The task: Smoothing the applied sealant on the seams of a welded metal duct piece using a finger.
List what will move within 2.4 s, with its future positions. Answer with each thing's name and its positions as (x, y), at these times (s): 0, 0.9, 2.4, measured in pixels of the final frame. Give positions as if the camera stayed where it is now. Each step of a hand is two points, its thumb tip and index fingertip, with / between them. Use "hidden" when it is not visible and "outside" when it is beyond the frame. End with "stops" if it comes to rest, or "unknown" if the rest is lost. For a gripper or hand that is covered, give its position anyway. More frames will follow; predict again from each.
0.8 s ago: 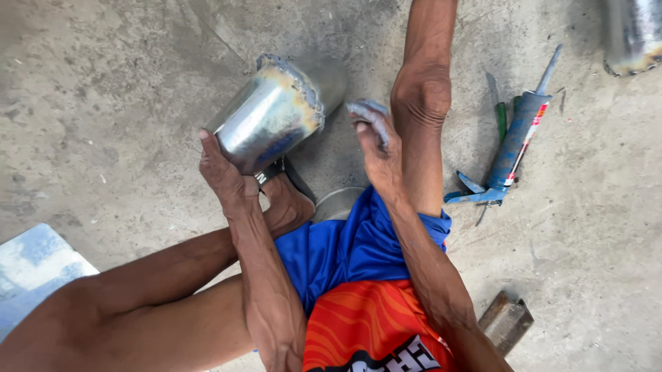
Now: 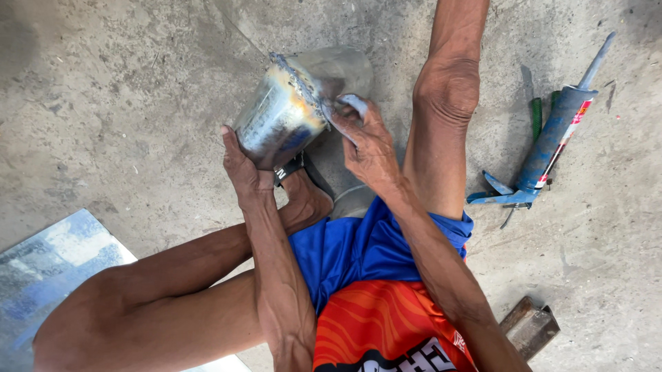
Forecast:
left hand: (225, 127)/(247, 129) (229, 125)/(251, 126) (249, 121)/(272, 139)
right hand: (345, 132)/(328, 118) (368, 124)/(347, 107) (387, 154)/(368, 132)

